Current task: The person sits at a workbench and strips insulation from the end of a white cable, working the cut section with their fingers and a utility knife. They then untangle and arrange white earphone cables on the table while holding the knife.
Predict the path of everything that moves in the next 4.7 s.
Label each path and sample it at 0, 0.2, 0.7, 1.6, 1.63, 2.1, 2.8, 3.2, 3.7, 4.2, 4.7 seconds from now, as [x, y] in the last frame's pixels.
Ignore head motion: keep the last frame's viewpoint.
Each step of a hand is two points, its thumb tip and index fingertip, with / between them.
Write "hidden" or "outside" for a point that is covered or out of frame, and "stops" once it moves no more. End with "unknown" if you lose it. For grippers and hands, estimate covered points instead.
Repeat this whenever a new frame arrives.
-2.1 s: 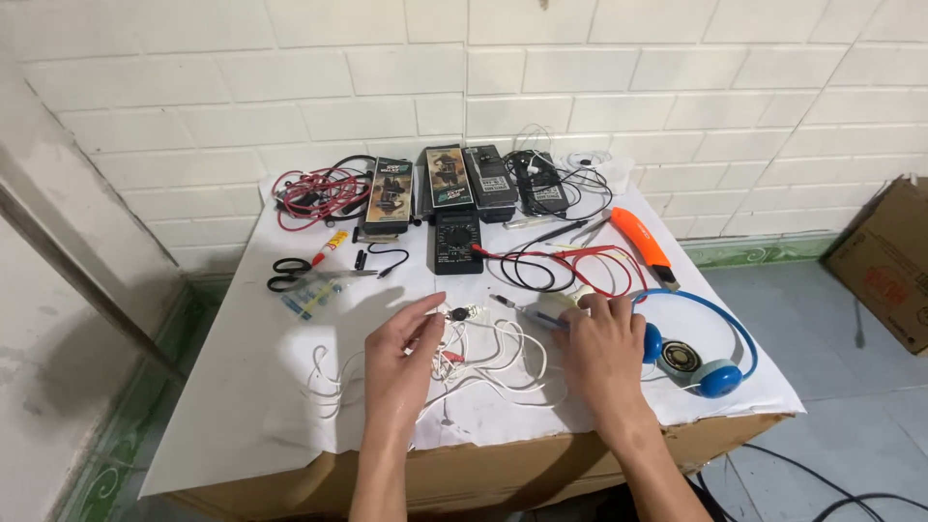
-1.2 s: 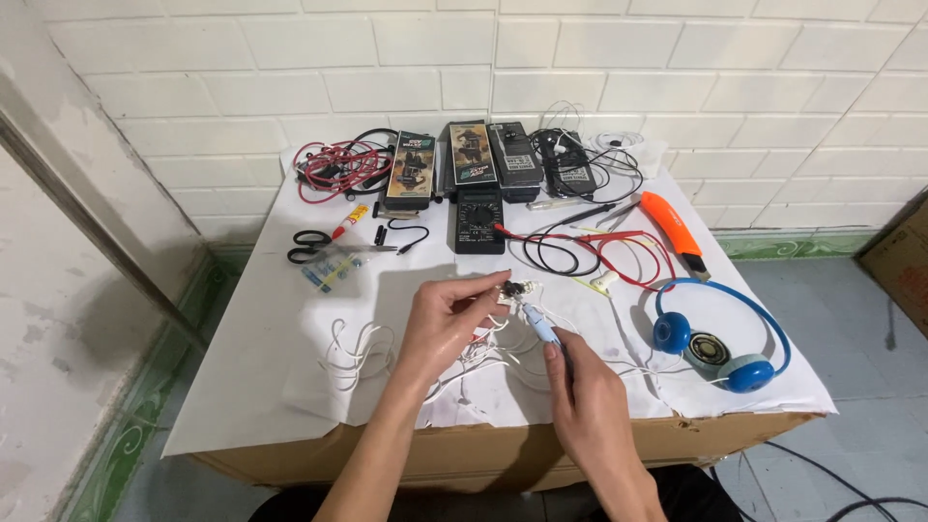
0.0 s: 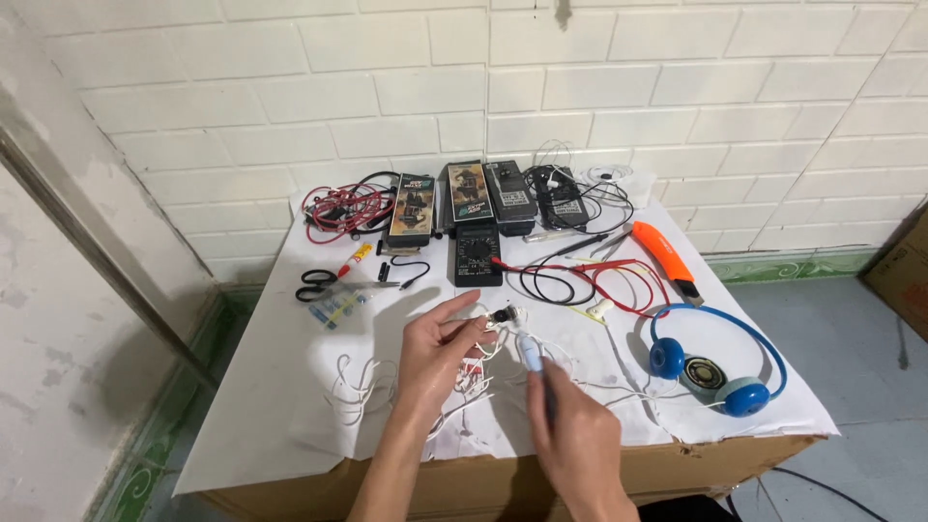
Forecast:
light blue handled tool: [532, 355] [513, 363] [511, 363] [516, 361] [521, 361] [531, 353] [509, 357] [527, 354] [569, 335] [610, 279] [612, 277]
small white control cover: [600, 309] [600, 309] [600, 309] [600, 309] [600, 309] [600, 309] [600, 309] [600, 309] [600, 309] [605, 310] [542, 314]
right hand: [535, 383]/[544, 363] [521, 390]/[530, 374] [516, 391]/[523, 379] [522, 383]/[533, 363] [525, 381]/[536, 360] [532, 375]/[542, 353] [514, 377]/[525, 358] [532, 375]/[544, 355] [572, 357]/[577, 342] [614, 314]/[604, 303] [557, 323]/[556, 306]

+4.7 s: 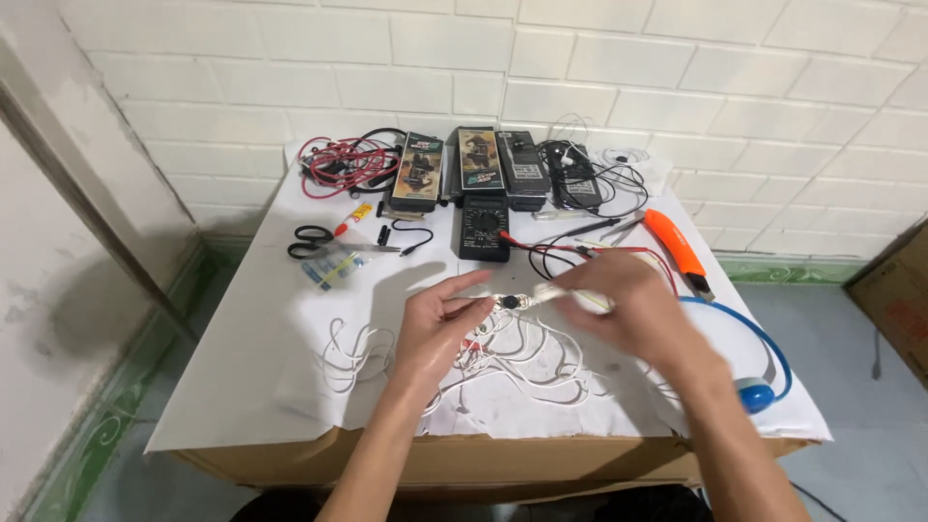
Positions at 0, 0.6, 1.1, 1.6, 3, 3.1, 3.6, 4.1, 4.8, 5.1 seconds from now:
light blue handled tool: [615, 255] [615, 255] [615, 255] [615, 255] [615, 255] [615, 255] [615, 255] [627, 266] [544, 294] [513, 292]
white cable with inline control: [509, 303] [501, 306] [500, 305] [497, 304] [521, 322] [520, 328] [529, 335] [517, 326] [482, 286] [484, 280]
small white control cover: [547, 293] [509, 303] [505, 303] [501, 302] [523, 319] [522, 325] [532, 332] [520, 327] [483, 285] [484, 279]
left hand: [492, 307]/[485, 273] [489, 308]/[478, 272] [490, 307]/[479, 272] [488, 304]/[478, 270] [524, 328]/[521, 314] [526, 331]/[524, 318] [531, 339]/[528, 325] [512, 323]/[510, 342] [463, 277]/[482, 271] [475, 293]/[483, 268]
right hand: [560, 304]/[561, 286] [523, 306]/[522, 299] [517, 306]/[516, 300] [513, 307]/[513, 300] [534, 328]/[531, 315] [533, 331]/[531, 319] [551, 347]/[555, 344] [613, 279]/[600, 258] [561, 323]/[565, 271] [517, 319]/[518, 285]

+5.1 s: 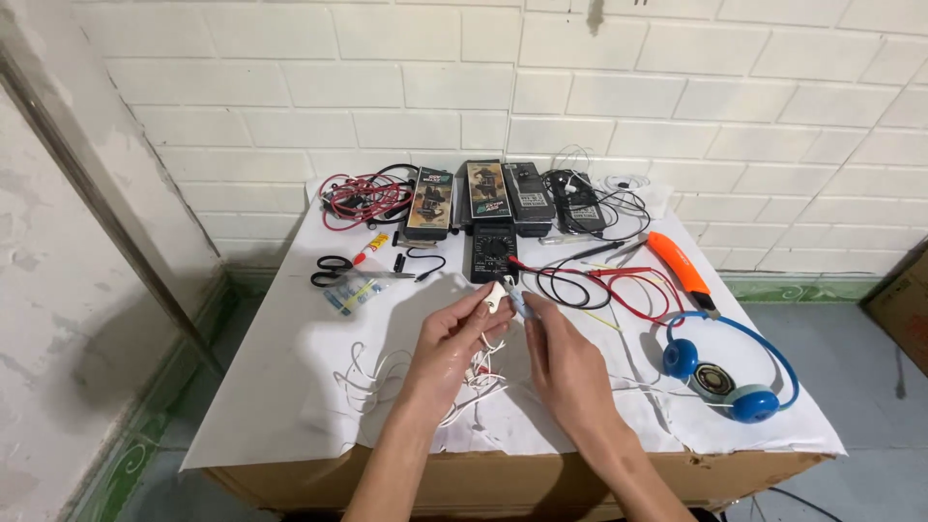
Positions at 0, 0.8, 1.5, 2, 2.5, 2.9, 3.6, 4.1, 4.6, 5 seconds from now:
light blue handled tool: [522, 307] [524, 317] [538, 347] [542, 342] [587, 321] [545, 312] [566, 315] [645, 320] [635, 297] [614, 291]
white cable with inline control: [494, 297] [496, 292] [504, 316] [506, 314] [504, 293] [507, 294] [499, 283] [544, 334] [560, 313] [553, 302]
small white control cover: [494, 296] [496, 290] [504, 314] [506, 314] [504, 292] [507, 292] [499, 282] [545, 331] [560, 311] [553, 301]
left hand: [487, 310]/[494, 287] [484, 306]/[484, 276] [504, 323]/[487, 278] [501, 322]/[493, 287] [494, 318]/[494, 291] [488, 311]/[501, 290] [480, 308]/[492, 291] [522, 340]/[537, 323] [528, 319]/[537, 279] [537, 323]/[548, 313]
right hand: [527, 333]/[526, 301] [536, 338]/[535, 304] [547, 359]/[553, 329] [551, 356]/[558, 323] [580, 348]/[595, 310] [544, 336]/[552, 308] [551, 327]/[555, 301] [597, 336]/[594, 306] [569, 320]/[606, 333] [559, 303]/[588, 313]

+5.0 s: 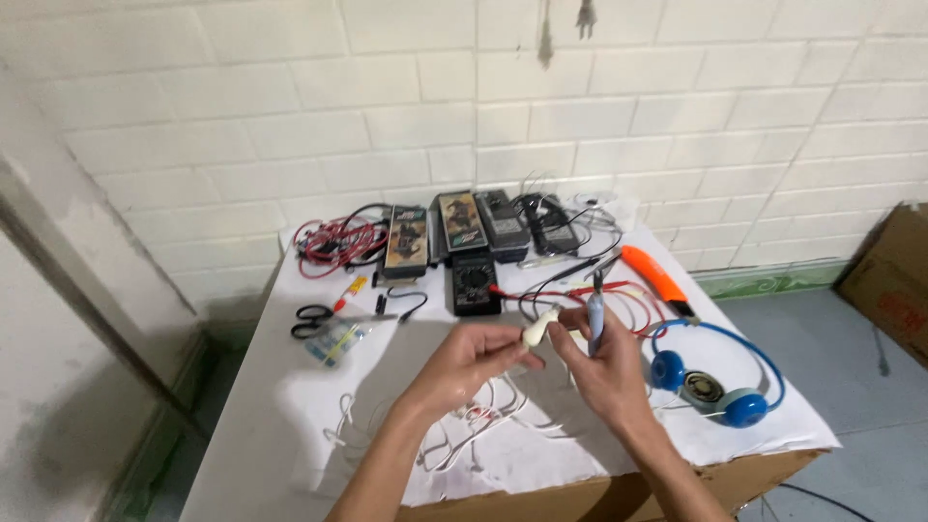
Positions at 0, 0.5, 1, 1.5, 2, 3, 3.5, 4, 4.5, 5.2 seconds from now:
light blue handled tool: [596, 313] [525, 338] [556, 323] [540, 332] [599, 305] [590, 334] [548, 338] [586, 268] [684, 230] [783, 215]
white cable with inline control: [538, 329] [505, 304] [509, 311] [518, 305] [501, 301] [527, 343] [513, 331] [539, 263] [513, 272] [555, 309]
small white control cover: [538, 328] [505, 302] [509, 310] [517, 304] [501, 299] [527, 341] [513, 330] [539, 262] [513, 270] [546, 247]
left hand: [524, 352]/[534, 341] [494, 340]/[500, 322] [497, 336]/[502, 322] [494, 320]/[508, 331] [492, 326]/[498, 316] [517, 361]/[512, 336] [507, 345]/[503, 327] [518, 279]/[517, 255] [460, 294]/[471, 256] [363, 151]/[397, 210]
right hand: [544, 330]/[573, 336] [535, 353]/[537, 331] [556, 327]/[556, 312] [540, 343]/[548, 324] [583, 318]/[585, 307] [544, 347]/[571, 337] [551, 355]/[558, 354] [547, 313]/[564, 306] [636, 276]/[667, 260] [705, 247]/[739, 255]

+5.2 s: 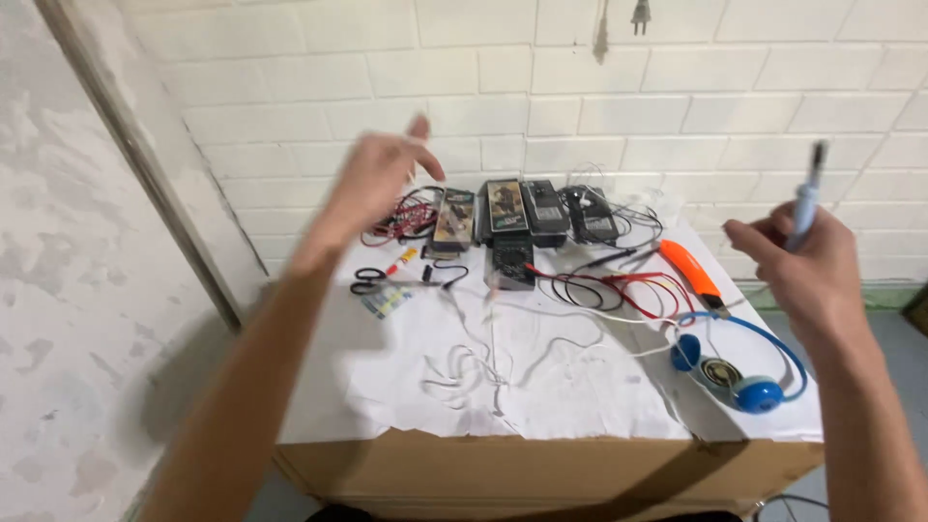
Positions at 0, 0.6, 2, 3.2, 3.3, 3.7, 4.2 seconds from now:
light blue handled tool: [806, 203] [780, 202] [697, 243] [598, 294] [601, 294] [620, 280] [611, 285]
white cable with inline control: [577, 276] [605, 195] [579, 351] [554, 335] [554, 335] [556, 334] [551, 349]
small white control cover: [573, 218] [605, 194] hidden hidden hidden hidden hidden
blue headphones: [735, 364] [729, 360] [693, 366] [724, 368] stops
left hand: [423, 126]/[447, 181] [371, 58]/[471, 154] [558, 355]/[553, 349] [545, 299]/[561, 281] [544, 299]/[558, 282] [537, 304]/[553, 291] [541, 337]/[542, 333]
right hand: [729, 232]/[761, 240] [713, 222]/[752, 237] [655, 263]/[682, 275] [580, 337]/[605, 325] [580, 336]/[607, 323] [585, 328]/[618, 315] [586, 333]/[609, 320]

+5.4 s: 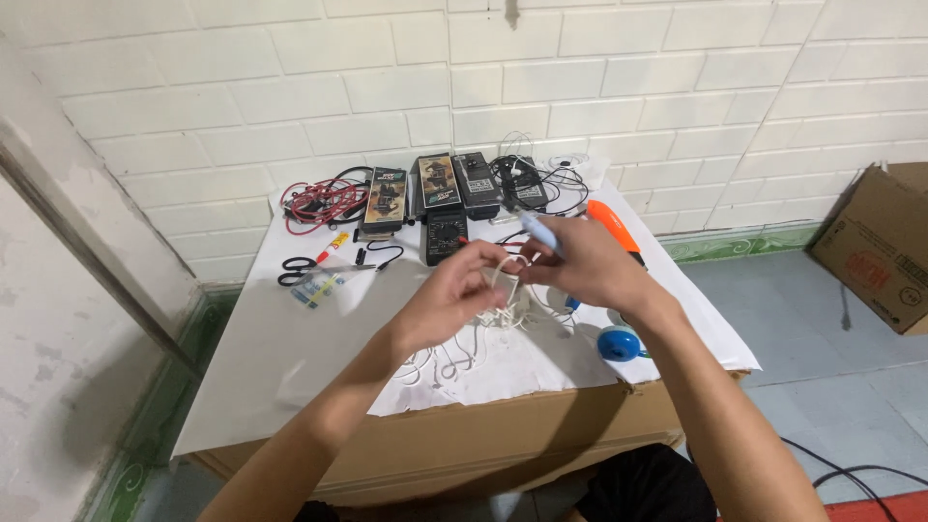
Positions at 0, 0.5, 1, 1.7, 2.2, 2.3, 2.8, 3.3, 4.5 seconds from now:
light blue handled tool: [538, 231] [674, 172] [551, 121] [568, 330] [569, 325] [578, 321] [580, 284] [521, 263] [561, 368]
white cable with inline control: [500, 309] [490, 299] [489, 308] [496, 321] [480, 331] [477, 330] [479, 329] [473, 317] [492, 346]
small white control cover: hidden hidden hidden hidden [480, 331] [477, 330] [479, 329] [473, 317] [492, 348]
left hand: [499, 290]/[511, 265] [452, 307]/[468, 266] [491, 229]/[499, 247] [96, 20]/[117, 47] unknown
right hand: [522, 283]/[544, 266] [641, 232]/[650, 223] [511, 189]/[543, 194] [579, 344]/[564, 323] [582, 337]/[577, 329] [573, 338]/[575, 329] [563, 319]/[577, 310] [518, 291]/[530, 278] [565, 374]/[567, 358]

